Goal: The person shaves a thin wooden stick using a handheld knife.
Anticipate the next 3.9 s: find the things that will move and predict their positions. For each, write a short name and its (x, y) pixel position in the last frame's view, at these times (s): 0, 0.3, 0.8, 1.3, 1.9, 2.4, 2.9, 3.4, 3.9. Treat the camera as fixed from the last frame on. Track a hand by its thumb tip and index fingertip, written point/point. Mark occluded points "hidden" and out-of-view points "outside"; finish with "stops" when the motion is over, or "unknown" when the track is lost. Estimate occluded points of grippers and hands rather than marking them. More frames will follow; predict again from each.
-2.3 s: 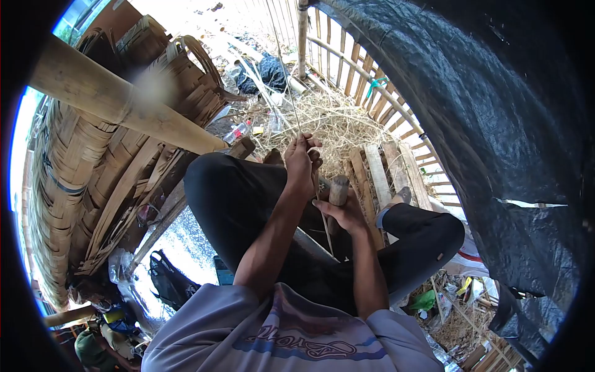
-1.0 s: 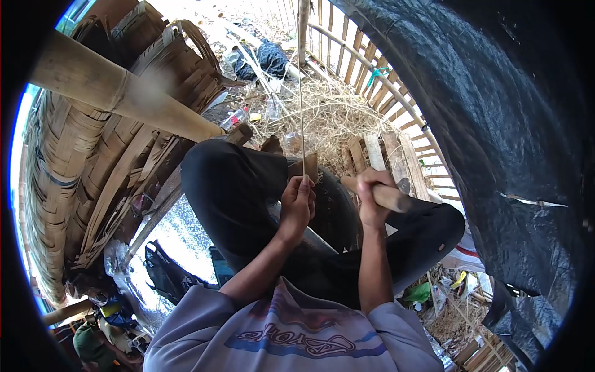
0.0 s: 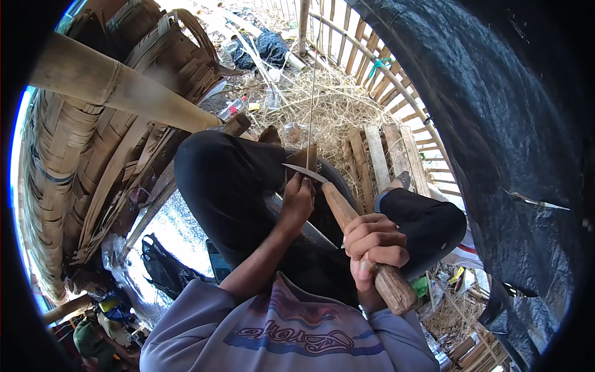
thin wooden stick: (311, 121) (315, 123) (314, 122) (321, 128) (322, 131) (326, 136) (328, 142) (327, 133) (336, 137)
knife with long wooden handle: (346, 216) (342, 211) (337, 219) (343, 218) (342, 206) (343, 189) (348, 174) (348, 177) (342, 179)
left hand: (308, 175)/(315, 181) (308, 178)/(313, 187) (309, 179)/(315, 186) (311, 179)/(315, 189) (310, 182)/(315, 193) (310, 186)/(315, 195) (313, 195)/(317, 206) (307, 199)/(310, 212) (316, 215)/(317, 222)
right hand: (360, 267)/(371, 253) (333, 249)/(346, 242) (331, 256)/(342, 250) (338, 258)/(348, 250) (332, 233)/(342, 227) (330, 212)/(339, 206) (339, 176)/(344, 173) (345, 163)/(348, 166) (327, 164)/(329, 167)

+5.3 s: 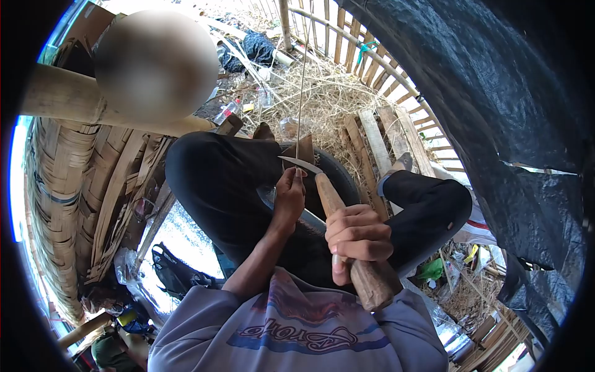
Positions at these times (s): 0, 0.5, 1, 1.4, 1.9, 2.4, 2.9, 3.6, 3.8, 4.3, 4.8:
thin wooden stick: (300, 110) (298, 113) (315, 117) (331, 125) (323, 128) (335, 150) (334, 141) (327, 141) (333, 146) (322, 140) (332, 141)
knife with long wooden handle: (336, 210) (327, 209) (323, 201) (332, 187) (336, 191) (355, 173) (348, 194) (347, 202) (347, 194) (345, 199) (356, 205)
left hand: (299, 170)/(306, 175) (296, 172)/(304, 178) (307, 175)/(315, 180) (316, 192)/(324, 191) (307, 193)/(314, 198) (312, 208)/(319, 210) (307, 208)/(313, 212) (304, 205)/(305, 206) (306, 207)/(308, 205) (302, 205)/(305, 205) (307, 207)/(312, 207)
right hand: (333, 258)/(340, 249) (312, 259)/(319, 254) (299, 254)/(310, 243) (308, 224)/(317, 219) (320, 232)/(324, 227) (332, 198)/(340, 195) (335, 230)/(341, 225) (336, 244)/(342, 238) (330, 238)/(339, 231) (333, 238)/(339, 233) (344, 245)/(349, 239)

